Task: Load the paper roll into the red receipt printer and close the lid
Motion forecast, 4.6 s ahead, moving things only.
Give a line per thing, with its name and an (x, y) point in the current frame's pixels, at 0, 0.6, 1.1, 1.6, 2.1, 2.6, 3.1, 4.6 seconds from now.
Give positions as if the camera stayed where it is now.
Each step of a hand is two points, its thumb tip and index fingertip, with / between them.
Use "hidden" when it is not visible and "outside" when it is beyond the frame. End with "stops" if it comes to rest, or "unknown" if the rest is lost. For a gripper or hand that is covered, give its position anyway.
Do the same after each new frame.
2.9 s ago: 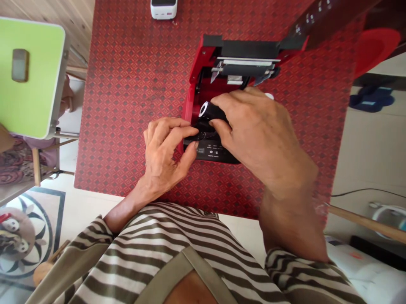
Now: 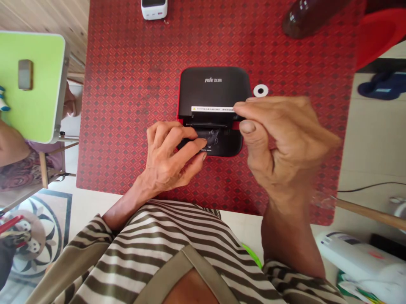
left hand: (197, 149)/(206, 146) (189, 126)/(177, 101) (188, 120)/(175, 94) (186, 120)/(177, 99) (180, 136)/(179, 113) (179, 132)/(179, 110) (179, 128)/(176, 109) (178, 134)/(177, 109)
right hand: (242, 122)/(222, 112) (232, 135)/(218, 119) (233, 139)/(218, 123) (236, 141)/(230, 116) (236, 160)/(244, 131) (230, 160)/(226, 133) (227, 161)/(226, 133) (205, 115)/(199, 116)

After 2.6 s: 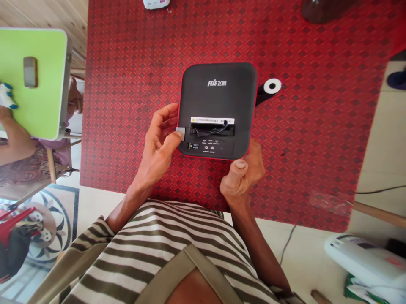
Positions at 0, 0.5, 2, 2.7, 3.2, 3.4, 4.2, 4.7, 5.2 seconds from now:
red and black receipt printer: (216, 111) (216, 109) (214, 102) stops
black paper roll with white end: hidden hidden (208, 107) (263, 127) (250, 138) stops
black paper roll with white end: (268, 89) (268, 89) (268, 89) (268, 89) (268, 89) (268, 89) (327, 91) (221, 106) (207, 109)
left hand: (181, 131)/(181, 108) (181, 127)/(178, 107) (179, 134)/(179, 107) (178, 133)/(178, 106) (178, 132)/(179, 106) (178, 131)/(177, 105) (186, 166)/(180, 103) (200, 173)/(210, 128) (186, 129)/(199, 129)
right hand: (235, 162)/(231, 133) (232, 162)/(232, 133) (209, 113)/(202, 114) (249, 137)/(255, 124) (253, 142)/(253, 118) (264, 114)/(281, 87) (277, 113)/(293, 78) (219, 119)/(207, 106) (217, 111)/(203, 114)

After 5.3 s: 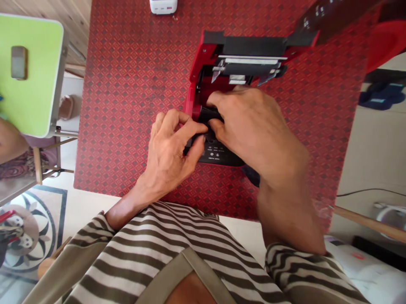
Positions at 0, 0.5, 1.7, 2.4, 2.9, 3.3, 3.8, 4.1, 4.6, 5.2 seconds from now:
red and black receipt printer: (219, 108) (219, 108) (222, 113) (224, 119) (224, 119) (219, 118) (223, 118) stops
left hand: (196, 133)/(206, 132) (196, 129)/(203, 129) (196, 143)/(210, 146) (199, 142)/(210, 145) (191, 124)/(173, 84) (185, 120)/(178, 94) (189, 128)/(182, 103) (188, 142)/(186, 115) (192, 140)/(188, 114) (190, 139)/(189, 115)
right hand: (215, 116)/(204, 117) (211, 112)/(202, 117) (311, 53)/outside (253, 136)/(219, 128) (246, 147)/(218, 130) (244, 151)/(224, 127) (245, 156)/(249, 127) (256, 163)/(276, 136) (258, 162)/(261, 140) (254, 163)/(258, 142)

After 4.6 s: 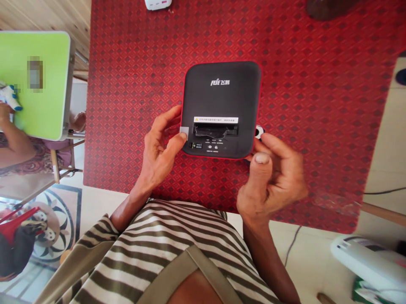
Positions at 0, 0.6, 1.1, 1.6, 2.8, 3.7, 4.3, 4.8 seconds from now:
black paper roll with white end: (258, 133) (258, 133) (258, 133) (258, 133) (258, 133) (258, 133) (304, 129) (252, 136)
black paper roll with white end: hidden hidden (212, 114) (212, 114) (376, 64) (271, 97) stops
left hand: (188, 135)/(184, 109) (187, 134)/(186, 110) (186, 133)/(183, 109) (186, 135)/(183, 111) (185, 135)/(183, 111) (182, 138)/(182, 110) (182, 136)/(180, 109) (218, 173)/(213, 116)
right hand: (257, 154)/(262, 131) (254, 156)/(260, 133) (251, 158)/(255, 137) (221, 116)/(210, 113) (317, 81)/(353, 63) (262, 133)/(268, 118) (274, 139)/(280, 119) (229, 155)/(244, 115)

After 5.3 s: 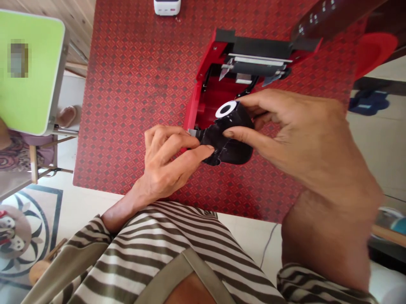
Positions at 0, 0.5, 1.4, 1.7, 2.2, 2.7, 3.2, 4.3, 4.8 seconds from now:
black paper roll with white end: (232, 117) (218, 116) (213, 114) (216, 114) (218, 117) (220, 119) (220, 119) hidden hidden
left hand: (199, 151)/(217, 154) (202, 136)/(212, 130) (202, 129)/(207, 131) (208, 129)/(212, 127) (211, 144)/(215, 148) (210, 149)/(220, 150) (197, 149)/(234, 145) (207, 127)/(215, 112) (192, 120)/(181, 94)
right hand: (223, 127)/(222, 117) (214, 125)/(219, 127) (203, 120)/(211, 119) (227, 122)/(212, 122) (278, 73)/(285, 20) (285, 79)/(268, 59) (279, 92)/(267, 61) (248, 143)/(239, 126) (248, 143)/(241, 128)

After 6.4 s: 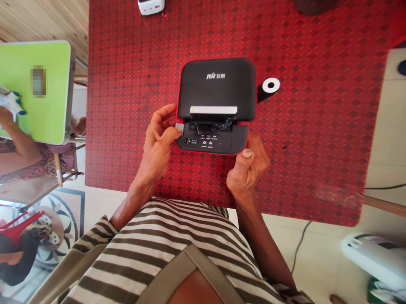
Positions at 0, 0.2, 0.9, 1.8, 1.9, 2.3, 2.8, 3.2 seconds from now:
red and black receipt printer: (215, 106) (213, 103) (211, 98) (212, 99) stops
black paper roll with white end: hidden (206, 111) (206, 106) (307, 102) (321, 110) (256, 127) stops
right hand: (246, 151)/(223, 132) (244, 151)/(221, 133) (207, 107)/(200, 112) (278, 110)/(304, 90) (290, 118)/(318, 103) (243, 137)/(252, 121) (278, 117)/(293, 98) (253, 98)/(262, 84)

